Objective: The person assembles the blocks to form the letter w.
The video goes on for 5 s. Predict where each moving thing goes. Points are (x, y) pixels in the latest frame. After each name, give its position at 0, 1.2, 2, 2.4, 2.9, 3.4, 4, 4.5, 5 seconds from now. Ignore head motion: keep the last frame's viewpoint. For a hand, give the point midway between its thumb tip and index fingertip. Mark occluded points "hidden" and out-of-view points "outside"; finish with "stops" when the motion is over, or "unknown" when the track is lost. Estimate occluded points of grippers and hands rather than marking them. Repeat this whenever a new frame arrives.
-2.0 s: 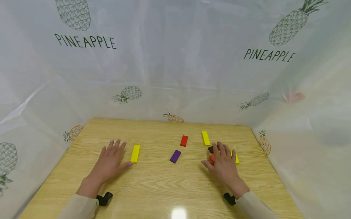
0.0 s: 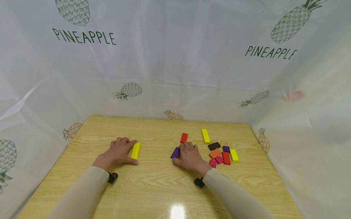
long yellow block: (135, 151) (155, 163) stops
purple rectangular block: (175, 153) (176, 153) (176, 153) (170, 146) (157, 145) (154, 147) stops
left hand: (137, 153) (157, 165) stops
right hand: (177, 157) (178, 155) (178, 155) (172, 148) (158, 146) stops

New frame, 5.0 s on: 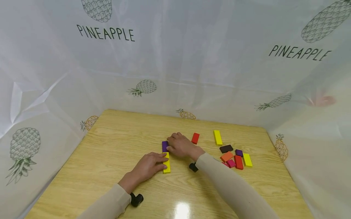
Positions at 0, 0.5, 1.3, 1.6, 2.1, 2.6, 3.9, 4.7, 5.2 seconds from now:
pink square block: (225, 164) (225, 164) (225, 164) (225, 164) (224, 166) (224, 166) (185, 170) (174, 175) (173, 176)
right hand: (167, 145) (177, 147) (207, 151) (222, 155) (230, 170) (229, 171) (188, 173) (176, 178) (176, 178)

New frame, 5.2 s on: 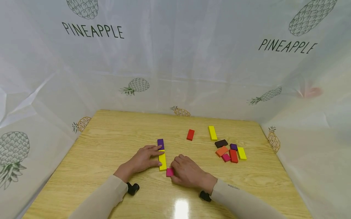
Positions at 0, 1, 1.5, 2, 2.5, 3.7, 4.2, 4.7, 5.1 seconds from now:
red rectangular block: (190, 135) (190, 135) (190, 135) (190, 135) (190, 135) (189, 136) (186, 143) (182, 151) (178, 159)
right hand: (172, 175) (173, 175) (181, 162) (194, 142) (193, 136) (192, 139) (190, 145) (184, 154) (181, 162)

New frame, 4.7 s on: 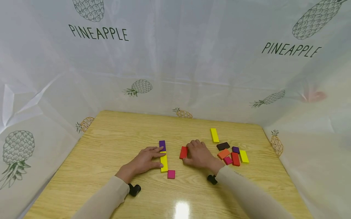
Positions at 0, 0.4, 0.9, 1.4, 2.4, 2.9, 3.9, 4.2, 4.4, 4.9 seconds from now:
red rectangular block: (184, 153) (180, 160) (179, 164) stops
black rectangular block: (223, 146) (223, 146) (223, 146) (223, 146) (223, 146) (223, 146) (223, 146) (223, 146) (222, 147) (211, 152)
right hand: (186, 156) (183, 163) (182, 167) (182, 167) (181, 167) (189, 159) (226, 149) (227, 151) (226, 151) (213, 154)

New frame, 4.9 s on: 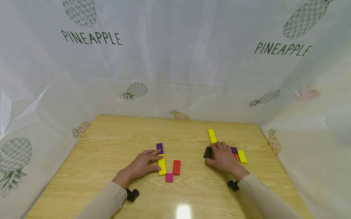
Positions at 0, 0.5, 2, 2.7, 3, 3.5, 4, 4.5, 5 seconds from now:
black rectangular block: (208, 153) (207, 152) (183, 148) (179, 150) (179, 150) (179, 152) stops
right hand: (210, 155) (210, 155) (186, 150) (181, 151) (181, 151) (181, 153) stops

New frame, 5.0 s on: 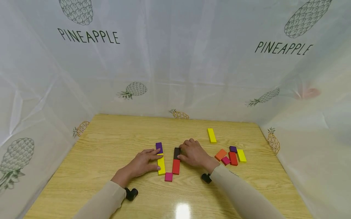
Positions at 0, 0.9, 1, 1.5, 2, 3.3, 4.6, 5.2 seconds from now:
right hand: (179, 155) (185, 153) (187, 152) (211, 156) (230, 165) stops

